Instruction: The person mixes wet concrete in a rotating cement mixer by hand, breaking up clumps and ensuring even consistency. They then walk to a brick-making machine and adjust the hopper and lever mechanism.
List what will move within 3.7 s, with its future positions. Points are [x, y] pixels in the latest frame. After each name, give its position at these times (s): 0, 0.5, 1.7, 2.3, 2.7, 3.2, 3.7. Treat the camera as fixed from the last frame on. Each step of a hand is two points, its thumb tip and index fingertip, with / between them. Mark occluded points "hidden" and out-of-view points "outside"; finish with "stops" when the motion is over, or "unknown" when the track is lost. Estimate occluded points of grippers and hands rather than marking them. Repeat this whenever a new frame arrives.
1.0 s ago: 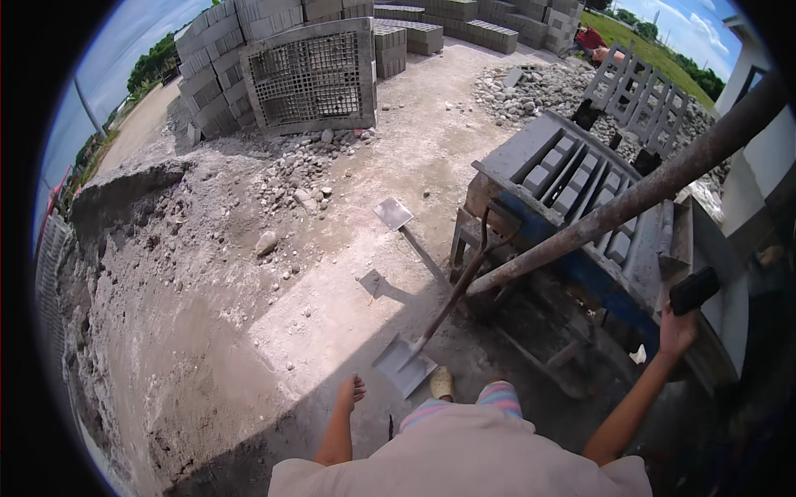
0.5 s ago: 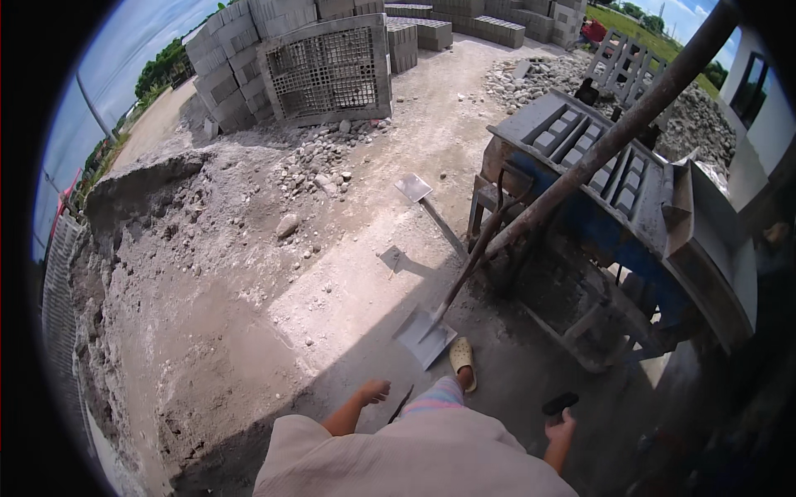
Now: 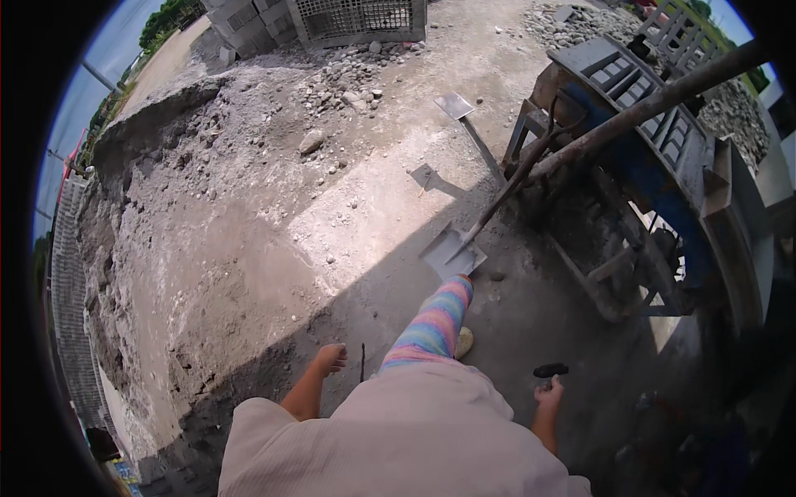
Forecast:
small black handheld device: [551, 370] [521, 337] [363, 72] [360, 81] [333, 24] outside outside
left hand: [343, 344]/[345, 353] [291, 302]/[296, 308] [273, 198]/[273, 201] [262, 58]/[261, 61] [259, 74]/[261, 78] [251, 65]/[253, 70] [265, 40]/[266, 43]
right hand: [556, 376]/[552, 376] [527, 339]/[523, 344] [365, 70]/[367, 71] [359, 80]/[367, 82] [334, 23]/[335, 23] outside outside

